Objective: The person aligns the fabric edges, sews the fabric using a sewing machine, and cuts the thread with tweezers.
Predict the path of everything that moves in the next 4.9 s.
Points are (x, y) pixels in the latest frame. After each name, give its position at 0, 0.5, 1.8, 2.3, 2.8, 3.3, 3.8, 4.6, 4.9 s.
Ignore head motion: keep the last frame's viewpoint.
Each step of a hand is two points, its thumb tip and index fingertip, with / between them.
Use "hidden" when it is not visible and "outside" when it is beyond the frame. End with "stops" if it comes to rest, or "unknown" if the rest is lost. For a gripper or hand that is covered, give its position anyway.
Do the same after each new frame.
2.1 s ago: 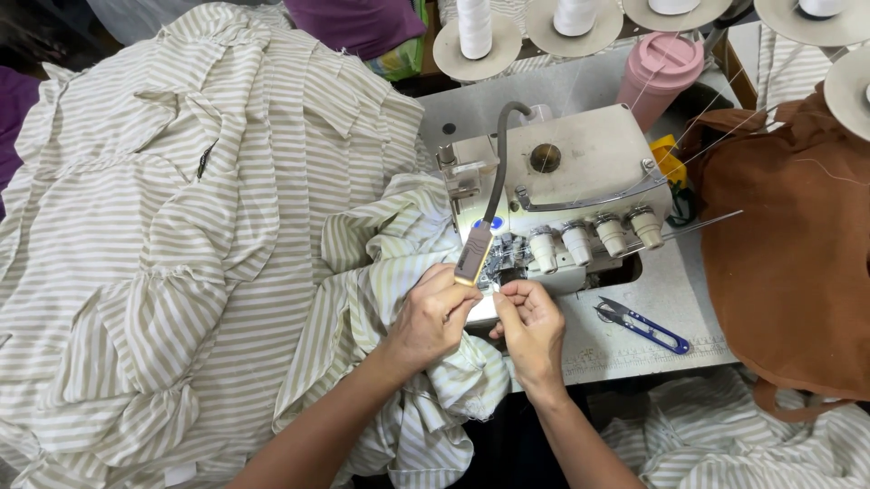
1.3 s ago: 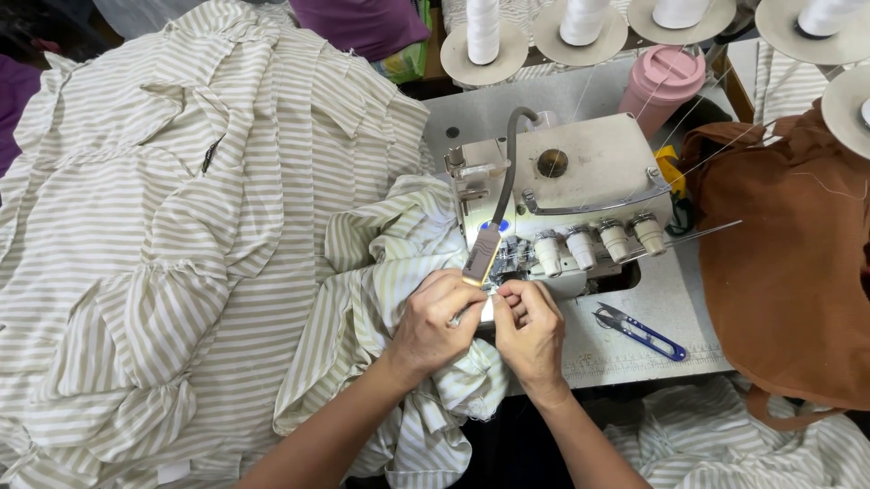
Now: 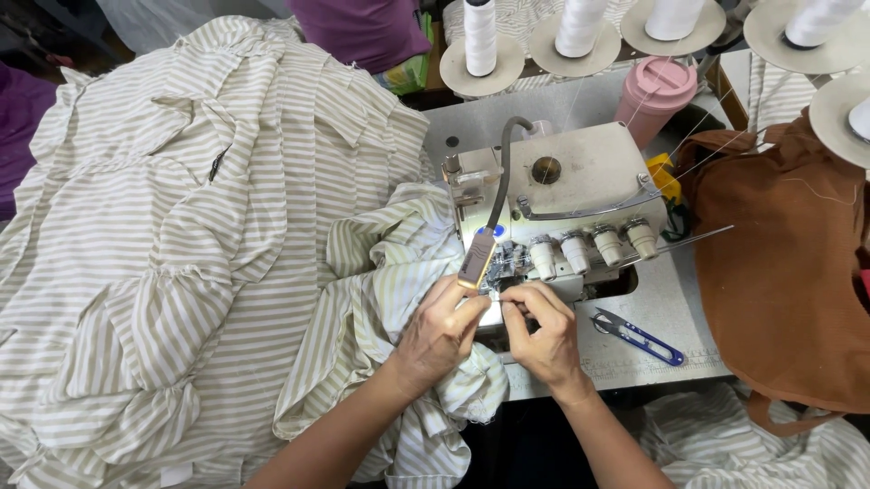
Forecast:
blue thread snips: (638, 337) (638, 337) (638, 337) (638, 337) (638, 337) (638, 337) (638, 337) (633, 329) (651, 349)
left hand: (482, 308)/(490, 305) (486, 306)/(487, 308) (466, 293)/(473, 298) (464, 291)/(473, 295) (464, 289)/(472, 294) (460, 286)/(473, 291) (462, 284)/(474, 287) (460, 264)/(461, 256) (440, 267)/(440, 261)
right hand: (506, 302)/(499, 299) (508, 314)/(495, 306) (512, 310)/(486, 293) (509, 308)/(484, 292) (511, 308)/(484, 292) (511, 298)/(493, 289) (512, 301)/(495, 287) (636, 340)/(643, 339) (671, 362)/(668, 365)

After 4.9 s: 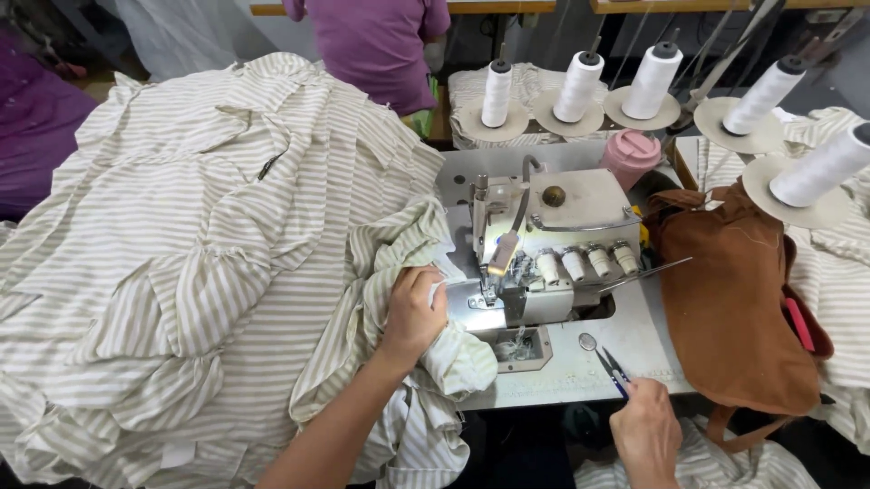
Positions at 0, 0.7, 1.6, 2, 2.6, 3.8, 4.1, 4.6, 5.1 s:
beige and white striped garment: (378, 312) (383, 324) (407, 343) (386, 368) (392, 381) (409, 379) (407, 383) (394, 381) (399, 381)
blue thread snips: (617, 376) (498, 294) (588, 378) stops
left hand: (439, 284)/(440, 278) (446, 292)/(447, 292) (377, 335)/(382, 340) (336, 364)/(343, 368) (334, 380)/(343, 384) (391, 365)/(387, 375) (360, 377)/(355, 397) (322, 388)/(343, 371) (340, 387)/(376, 373)
right hand: (634, 389)/(631, 393) (485, 308)/(494, 303) (509, 342)/(506, 322) (411, 333)/(410, 340) (415, 357)/(415, 371) (462, 366)/(462, 377) (461, 357)/(461, 372) (465, 360)/(470, 360) outside/(393, 466)

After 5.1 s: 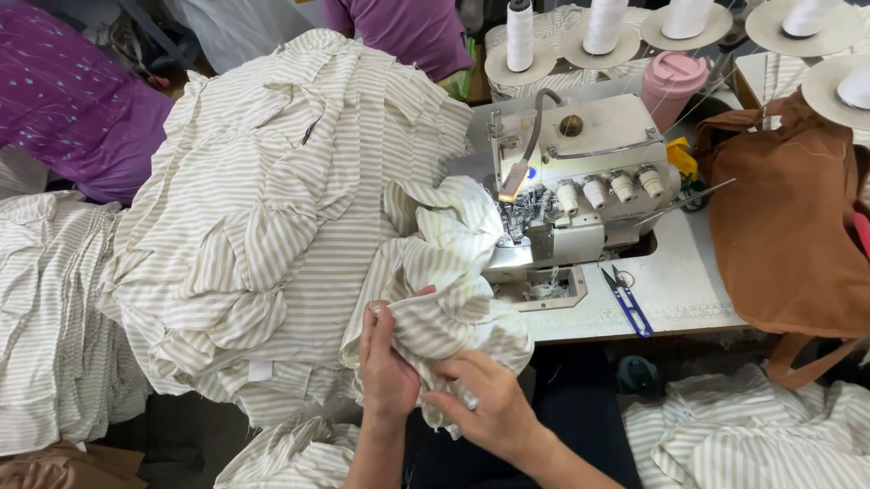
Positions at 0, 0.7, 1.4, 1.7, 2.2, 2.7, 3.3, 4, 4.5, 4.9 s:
beige and white striped garment: (439, 302) (446, 285) (446, 276) (456, 284) (454, 281) (452, 282) (461, 279) (466, 280) (471, 283) (474, 287)
left hand: (387, 307)/(419, 296) (489, 364)/(468, 361) (473, 294)/(479, 295) (500, 306)/(491, 299) (503, 301)/(496, 304) (511, 296)/(508, 307) (521, 311)/(515, 306) (534, 315)/(527, 304) (537, 300)/(533, 302) (517, 292)/(523, 292)
right hand: (424, 395)/(436, 373) (506, 367)/(495, 353) (508, 334)/(514, 342) (536, 277)/(532, 300) (516, 316)/(512, 301) (506, 338)/(505, 326) (513, 315)/(519, 300) (534, 282)/(538, 286) (539, 285)/(540, 286) (551, 288)/(551, 276)

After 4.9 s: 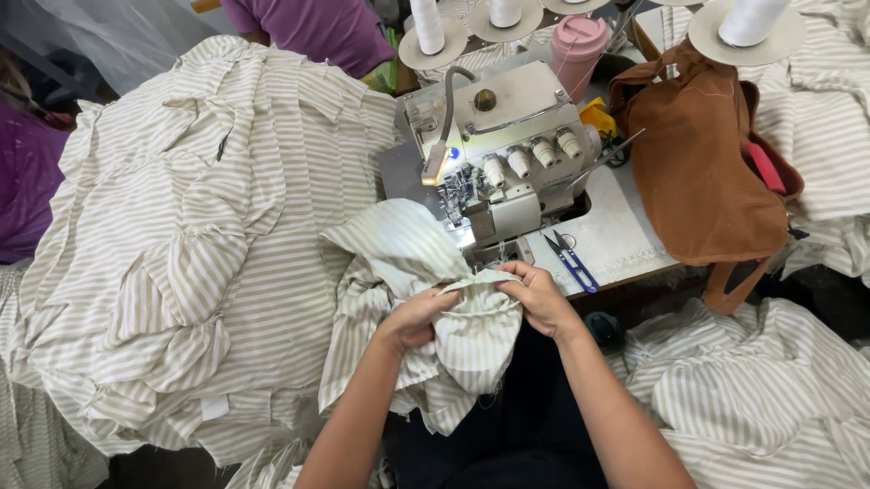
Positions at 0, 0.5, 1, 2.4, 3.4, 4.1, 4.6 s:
beige and white striped garment: (419, 296) (426, 304) (421, 312) (419, 317) (414, 316) (397, 324) (392, 322)
left hand: (463, 292)/(470, 291) (455, 285)/(473, 285) (452, 286)/(475, 293) (474, 329)/(507, 324) (499, 354)/(501, 346) (478, 346)/(477, 340) (470, 349)/(464, 348)
right hand: (493, 284)/(491, 273) (494, 286)/(493, 276) (493, 290)/(490, 284) (586, 434)/(587, 403) (547, 359)/(569, 367) (532, 347)/(546, 358) (542, 338)/(553, 345)

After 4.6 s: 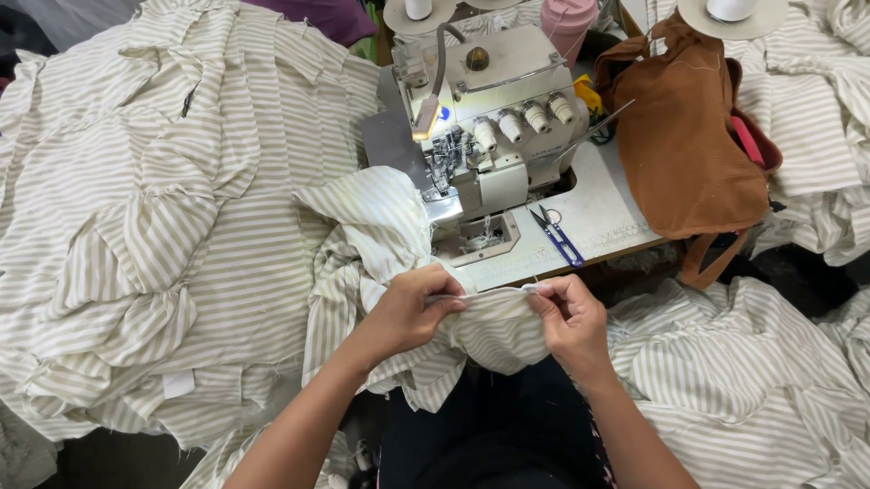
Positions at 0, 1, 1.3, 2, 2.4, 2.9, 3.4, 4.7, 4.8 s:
beige and white striped garment: (387, 278) (392, 283) (411, 294) (399, 281) (421, 322) (422, 327) (460, 370) (463, 387) (464, 387)
left hand: (463, 303)/(457, 302) (479, 315)/(472, 311) (464, 293)/(454, 278) (410, 375)/(418, 368) (454, 382)/(474, 369) (510, 385)/(521, 377) (438, 322)/(451, 324) (497, 393)/(496, 357) (496, 370)/(494, 342)
right hand: (529, 294)/(540, 300) (542, 294)/(548, 305) (552, 286)/(562, 296) (444, 334)/(444, 334) outside (448, 424)/(442, 423) (518, 310)/(518, 311) (511, 337)/(502, 344) (506, 336)/(508, 340)

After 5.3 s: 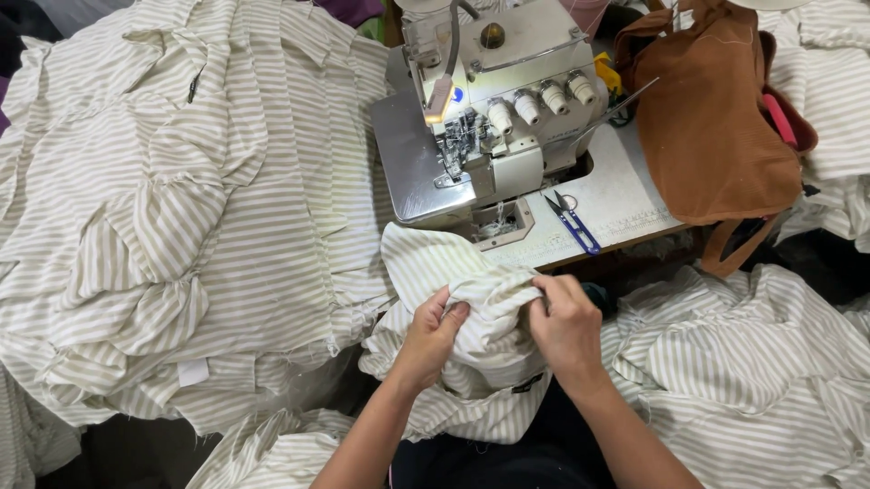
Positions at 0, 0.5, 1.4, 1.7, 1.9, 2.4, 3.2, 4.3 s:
beige and white striped garment: (469, 340) (473, 336) (480, 323) (484, 324) (486, 325) (487, 325) (487, 332) (464, 321)
left hand: (469, 298)/(476, 276) (481, 307)/(487, 284) (510, 319)/(513, 305) (512, 322)/(509, 328) (517, 327)/(514, 331) (517, 332)/(498, 344) (457, 325)/(458, 320) (370, 268)/(368, 261)
right hand: (538, 299)/(534, 286) (530, 280)/(522, 303) (586, 300)/(597, 287) (589, 296)/(599, 288) (590, 291)/(603, 285) (596, 287)/(604, 280) (606, 286)/(610, 277) (606, 282)/(605, 276)

